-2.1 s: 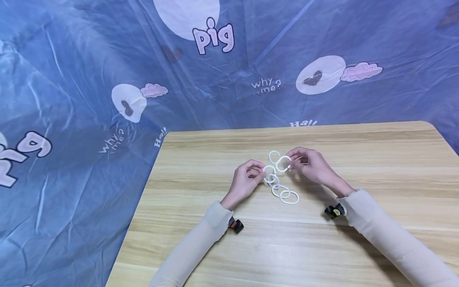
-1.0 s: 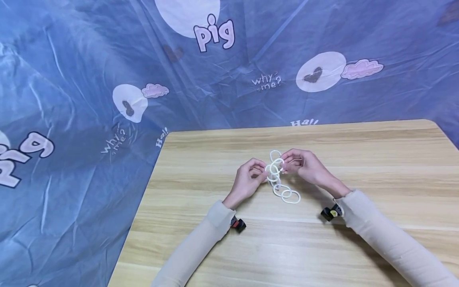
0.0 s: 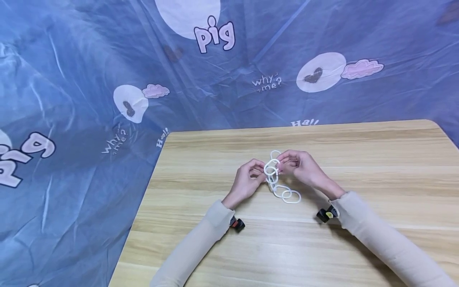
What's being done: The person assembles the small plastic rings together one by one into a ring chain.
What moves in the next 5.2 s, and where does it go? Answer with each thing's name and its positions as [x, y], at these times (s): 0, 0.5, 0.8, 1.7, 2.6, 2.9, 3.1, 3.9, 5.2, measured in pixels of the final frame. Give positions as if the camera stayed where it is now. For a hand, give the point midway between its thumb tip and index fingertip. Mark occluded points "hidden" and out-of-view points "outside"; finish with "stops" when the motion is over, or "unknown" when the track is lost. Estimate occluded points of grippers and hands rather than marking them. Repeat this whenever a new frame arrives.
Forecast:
white plastic ring: [272, 167] [270, 168] [265, 170] [265, 170] [259, 169] [258, 169] [258, 169] [261, 167] [263, 166]
white plastic ring: [276, 155] [276, 155] [276, 155] [276, 155] [276, 155] [275, 158] [276, 157] [279, 158] [283, 162]
left hand: [272, 173] [267, 174] [263, 168] [267, 166] [260, 167] [259, 167] [260, 167] [262, 166] [264, 165]
right hand: [283, 166] [281, 164] [276, 166] [278, 161] [283, 158] [280, 157] [278, 157] [281, 160] [293, 159]

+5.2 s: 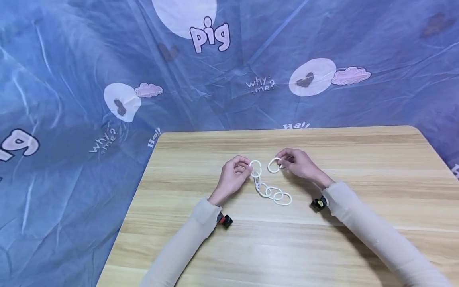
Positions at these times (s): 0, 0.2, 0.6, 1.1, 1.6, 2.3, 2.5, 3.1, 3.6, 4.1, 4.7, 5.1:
white plastic ring: [255, 168] [255, 169] [256, 169] [256, 170] [256, 172] [258, 173] [258, 172] [257, 172] [256, 173] [253, 175] [244, 179] [240, 179]
white plastic ring: [275, 165] [274, 164] [273, 164] [268, 164] [263, 165] [258, 166] [259, 165] [259, 159] [258, 158] [255, 161] [242, 167] [235, 169]
left hand: [256, 167] [256, 167] [256, 168] [257, 169] [257, 170] [258, 172] [258, 170] [257, 163] [262, 154] [259, 157] [246, 161] [238, 163]
right hand: [284, 161] [285, 162] [285, 161] [279, 161] [274, 163] [270, 164] [270, 162] [269, 155] [266, 155] [272, 163] [282, 180] [286, 195]

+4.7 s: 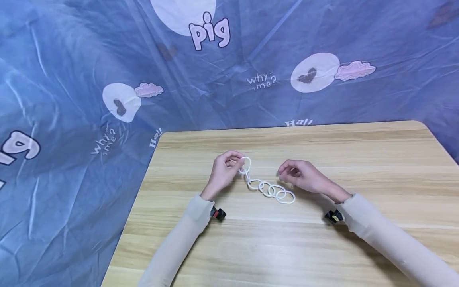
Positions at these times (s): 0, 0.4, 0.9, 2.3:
white plastic ring chain: [272, 190] [271, 192] [273, 190] [285, 164]
white plastic ring: [247, 177] [243, 178] [242, 178] [251, 166]
white plastic ring: [245, 165] [238, 167] [233, 169] [238, 166]
left hand: [249, 160] [241, 162] [236, 163] [238, 165]
right hand: [286, 178] [291, 193] [297, 197] [319, 159]

